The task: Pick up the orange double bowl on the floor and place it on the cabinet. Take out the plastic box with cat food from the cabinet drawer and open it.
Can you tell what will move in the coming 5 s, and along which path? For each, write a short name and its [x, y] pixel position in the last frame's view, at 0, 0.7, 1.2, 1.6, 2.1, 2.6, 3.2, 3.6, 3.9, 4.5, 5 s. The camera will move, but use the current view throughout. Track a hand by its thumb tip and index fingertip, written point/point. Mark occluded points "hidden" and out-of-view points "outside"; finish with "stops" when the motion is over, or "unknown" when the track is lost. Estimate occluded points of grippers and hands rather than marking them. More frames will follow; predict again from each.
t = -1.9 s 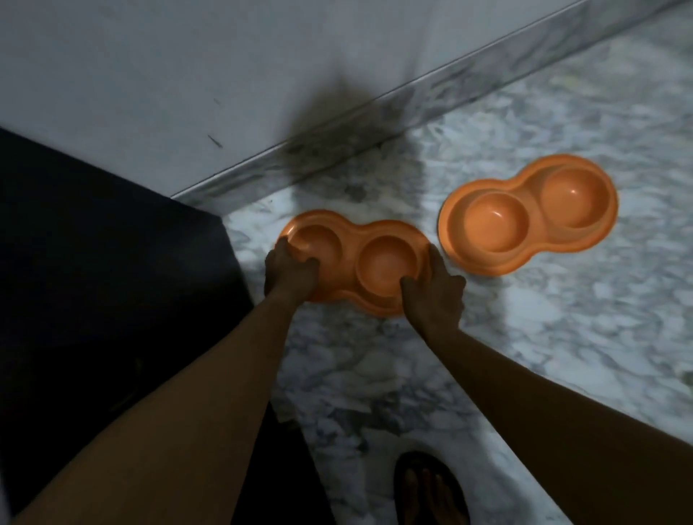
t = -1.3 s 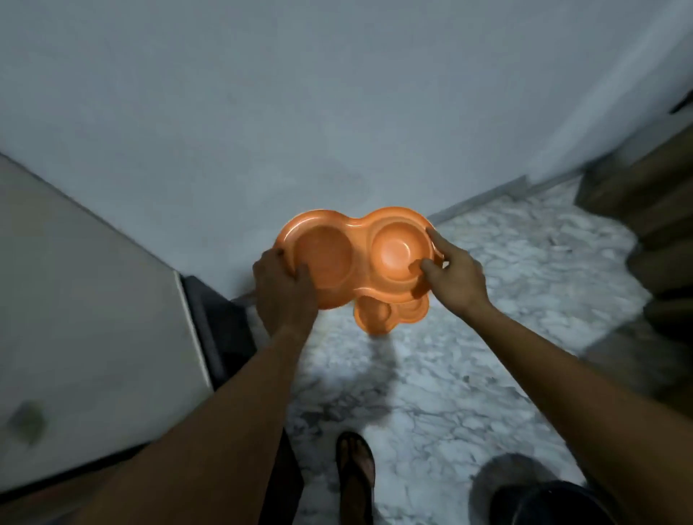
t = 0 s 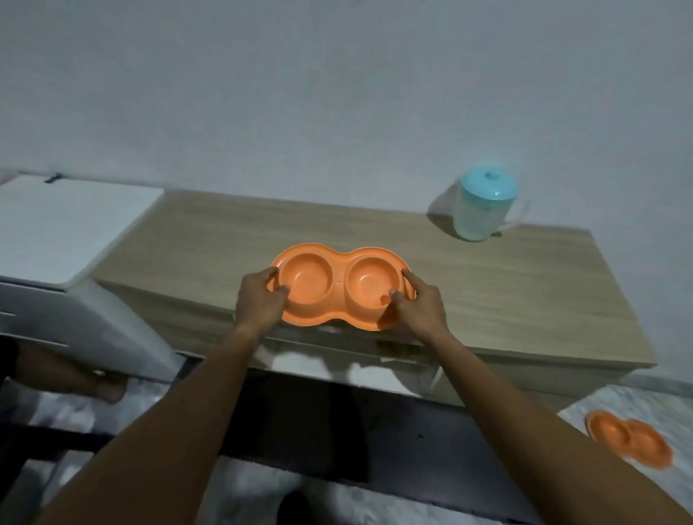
orange double pet bowl: [340, 286] [337, 268] stops
clear plastic cat food box: hidden hidden hidden [289, 329] [286, 342] [249, 327] [256, 228] [259, 226] [253, 222] stops
clear box lid with blue rim: hidden hidden hidden hidden [288, 334] [251, 313] [257, 218] [261, 219] [255, 214] stops
left hand: [287, 286]/[276, 269] [293, 259]/[288, 251] [250, 356]/[249, 351] [271, 329]/[268, 331] [270, 349]/[272, 339] [225, 307]/[226, 315] [238, 217]/[241, 219] [244, 217]/[249, 221] [248, 204]/[247, 200] [272, 209]/[268, 219] [270, 200]/[255, 205]
right hand: [391, 287]/[402, 268] [381, 266]/[391, 267] [296, 361]/[301, 358] [304, 329]/[309, 323] [310, 347]/[312, 340] [280, 329]/[271, 323] [283, 225]/[283, 224] [284, 224]/[287, 222] [268, 216]/[287, 220] [255, 231]/[249, 240] [252, 230]/[253, 237]

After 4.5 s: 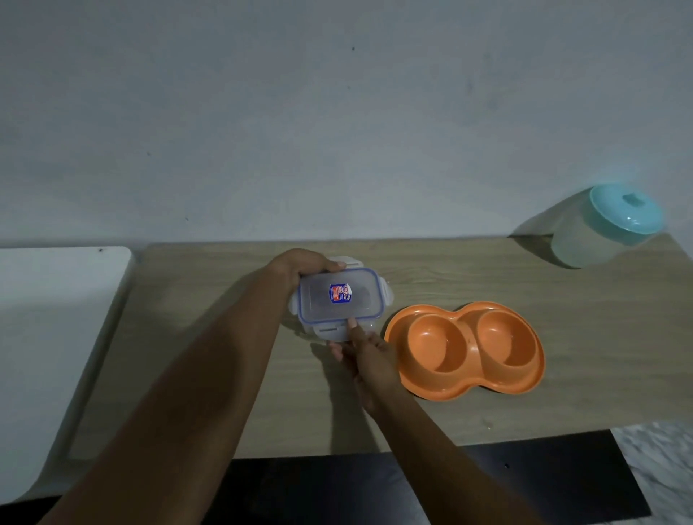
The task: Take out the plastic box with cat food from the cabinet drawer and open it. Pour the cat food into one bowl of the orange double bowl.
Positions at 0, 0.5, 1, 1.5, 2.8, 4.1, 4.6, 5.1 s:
clear plastic cat food box: [341, 304] [343, 306] [344, 317] [344, 317] [530, 305] [518, 317] stops
clear box lid with blue rim: [341, 296] [342, 295] [356, 347] [345, 382] [331, 387] stops
left hand: [347, 273]/[340, 285] [349, 264]/[324, 273] [349, 372]/[347, 363] [347, 400]/[341, 370] [430, 343]/[408, 353] [429, 338]/[418, 344] [430, 336]/[420, 344] [430, 337]/[426, 350]
right hand: [347, 320]/[340, 336] [345, 322]/[347, 331] [394, 348]/[382, 353] [373, 347]/[373, 338] [540, 303]/[550, 250] [522, 317]/[525, 259] [522, 318]/[527, 260] [525, 323]/[529, 266]

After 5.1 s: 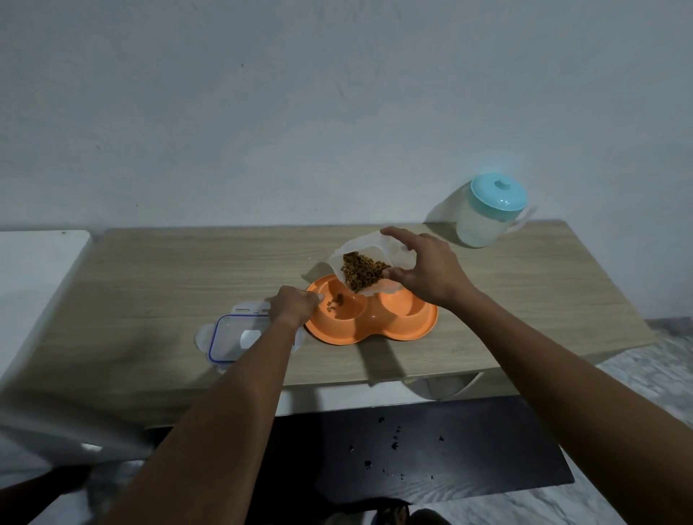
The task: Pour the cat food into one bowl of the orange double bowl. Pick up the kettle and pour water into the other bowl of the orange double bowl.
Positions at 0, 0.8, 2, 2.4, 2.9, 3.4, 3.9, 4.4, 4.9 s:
orange double pet bowl: [371, 312] [372, 311] [372, 304] [370, 304] [368, 307] [427, 296] [442, 294] stops
clear plastic cat food box: [370, 264] [372, 267] [340, 239] stops
water pitcher with turquoise lid: [491, 209] [491, 209] [491, 209] [491, 209] [491, 209] [491, 209] [491, 209] [489, 211] [500, 228]
left hand: [324, 292]/[320, 303] [325, 292]/[321, 303] [324, 293]/[318, 298] [324, 293]/[316, 296] [323, 293]/[320, 303] [379, 285]/[374, 285] [389, 284]/[377, 283] stops
right hand: [382, 270]/[385, 226] [388, 269]/[398, 231] [363, 241]/[367, 241] [361, 242]/[364, 243] [413, 281]/[420, 273] [479, 292]/[481, 280] [533, 211]/[541, 207] [520, 194]/[513, 219] [532, 211]/[524, 235]

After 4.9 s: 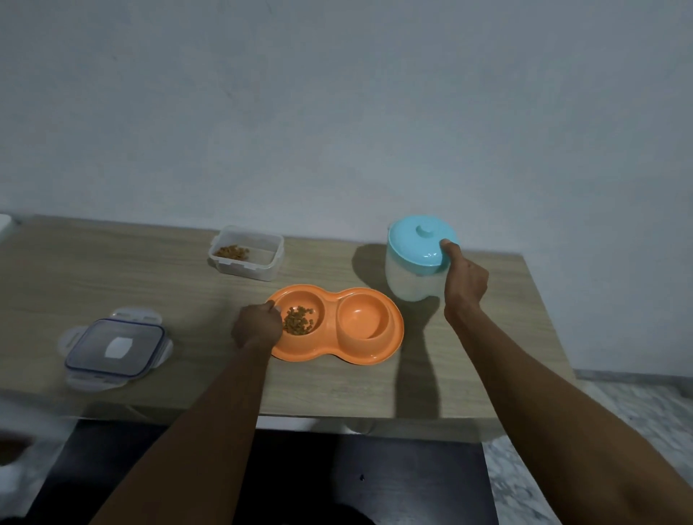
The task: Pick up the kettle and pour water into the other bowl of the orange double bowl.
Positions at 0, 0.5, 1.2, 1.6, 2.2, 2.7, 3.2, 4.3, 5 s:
water pitcher with turquoise lid: [419, 257] [427, 307] [418, 343] [419, 349] [420, 348] [422, 348] [425, 346] [410, 272] [361, 235]
right hand: [442, 243]/[439, 268] [459, 287]/[464, 321] [444, 312]/[446, 345] [445, 320]/[447, 353] [447, 320]/[453, 351] [450, 320]/[453, 353] [453, 316]/[458, 349] [441, 245]/[451, 278] [386, 216]/[384, 235]

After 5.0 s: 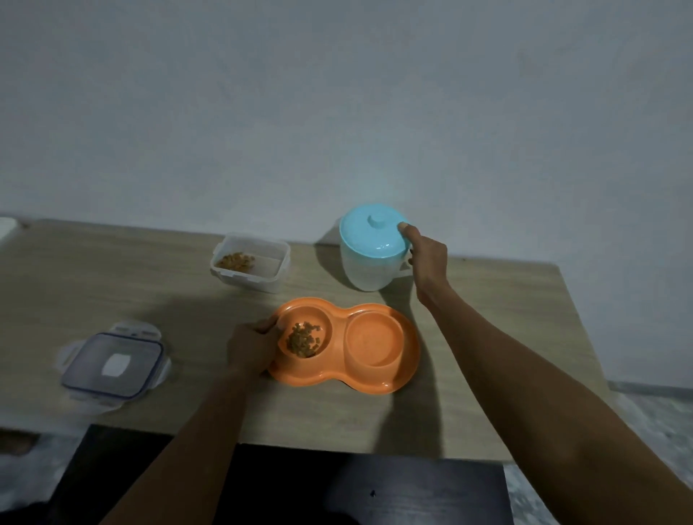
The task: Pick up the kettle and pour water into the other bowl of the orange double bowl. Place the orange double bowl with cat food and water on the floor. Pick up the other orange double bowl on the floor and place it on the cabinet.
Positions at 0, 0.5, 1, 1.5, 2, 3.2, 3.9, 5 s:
orange double pet bowl: [341, 345] [338, 345] [342, 354] [456, 365] outside [595, 413] [503, 425] [505, 429]
orange double pet bowl: [597, 455] [597, 455] [597, 455] [597, 455] [597, 455] [597, 455] [597, 455] [621, 445]
left hand: [284, 323]/[278, 317] [279, 321]/[273, 318] [286, 333]/[280, 320] [384, 339]/[369, 315] [675, 399]/[630, 363] [558, 409]/[548, 397] [477, 424]/[470, 416] [564, 435]/[554, 419]
right hand: [402, 227]/[400, 247] [407, 341]/[416, 344] [411, 361]/[418, 363] [548, 379]/[548, 369] outside [635, 425]/[629, 420] [528, 432]/[529, 434] [621, 455]/[632, 454]

